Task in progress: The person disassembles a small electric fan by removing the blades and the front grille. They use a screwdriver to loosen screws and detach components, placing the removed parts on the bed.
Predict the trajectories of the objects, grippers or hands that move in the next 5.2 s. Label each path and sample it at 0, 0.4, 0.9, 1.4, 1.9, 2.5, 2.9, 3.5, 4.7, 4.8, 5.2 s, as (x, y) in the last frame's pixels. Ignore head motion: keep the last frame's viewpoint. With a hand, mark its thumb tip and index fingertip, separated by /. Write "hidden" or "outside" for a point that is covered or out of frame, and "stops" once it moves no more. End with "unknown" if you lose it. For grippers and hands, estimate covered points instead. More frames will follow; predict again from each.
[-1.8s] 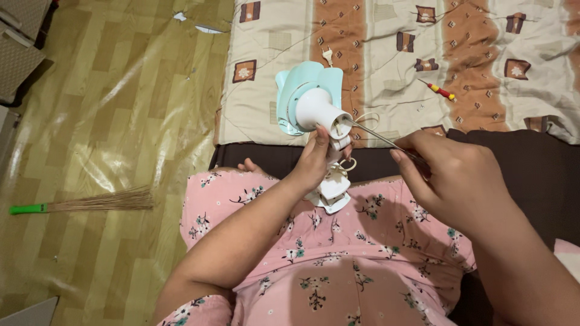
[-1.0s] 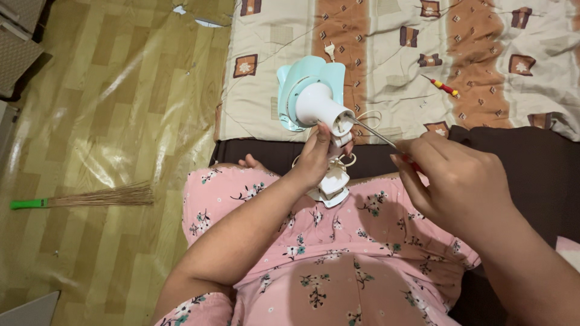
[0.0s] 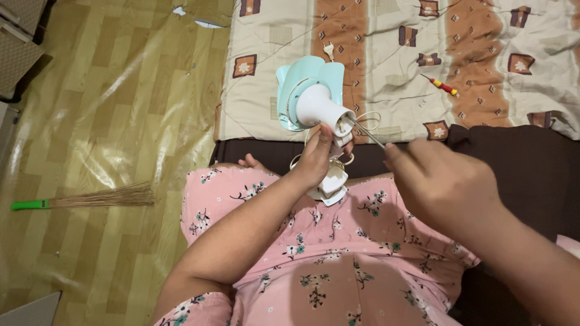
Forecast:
long red-handled screwdriver: (383, 147) (404, 143) (391, 133) (393, 134) (392, 137) (384, 131) (374, 130) (401, 149) (397, 135) (396, 135) (386, 143)
left hand: (322, 128)/(352, 138) (324, 130)/(350, 143) (326, 130)/(352, 143) (332, 139)/(350, 153) (327, 138)/(347, 150) (322, 135)/(346, 145) (317, 132)/(343, 142) (329, 139)/(352, 147) (314, 127)/(342, 139) stops
right hand: (396, 170)/(395, 151) (411, 137)/(393, 150) (415, 150)/(385, 126) (396, 143)/(381, 138) (398, 139)/(386, 139) (391, 150)/(392, 145) (393, 149)/(384, 133) (404, 143)/(391, 153) (415, 134)/(418, 133) (414, 141)/(414, 136) (400, 156)/(395, 151)

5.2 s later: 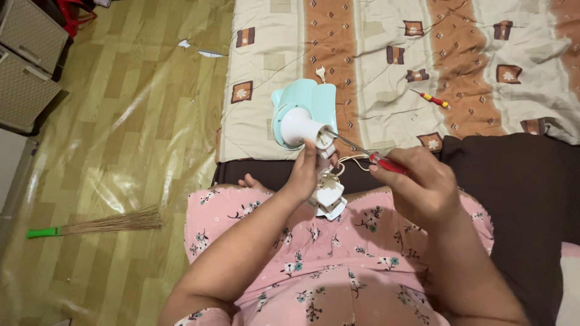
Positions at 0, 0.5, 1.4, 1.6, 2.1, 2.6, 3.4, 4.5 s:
long red-handled screwdriver: (371, 156) (382, 142) (369, 150) (377, 146) (378, 145) (371, 151) (383, 143) (338, 137)
right hand: (386, 167)/(379, 163) (408, 148)/(411, 130) (405, 182)/(399, 156) (433, 163)/(402, 152) (419, 166)/(406, 148) (407, 181)/(399, 155) (438, 163)/(416, 142) (337, 138)/(341, 134)

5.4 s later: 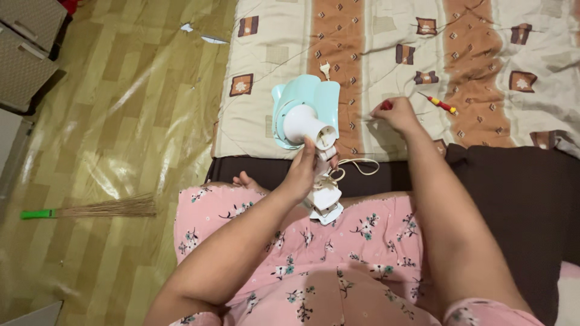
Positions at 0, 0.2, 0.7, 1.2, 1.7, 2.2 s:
long red-handled screwdriver: (391, 102) (381, 100) (395, 94) (418, 104) (365, 168) (356, 170)
left hand: (305, 139)/(335, 154) (305, 137)/(335, 151) (297, 133)/(327, 146) stops
right hand: (373, 113)/(374, 112) (367, 106)/(370, 107) (393, 75)/(397, 79) (427, 98)/(435, 91) (390, 189)/(400, 169) (371, 191)/(385, 170)

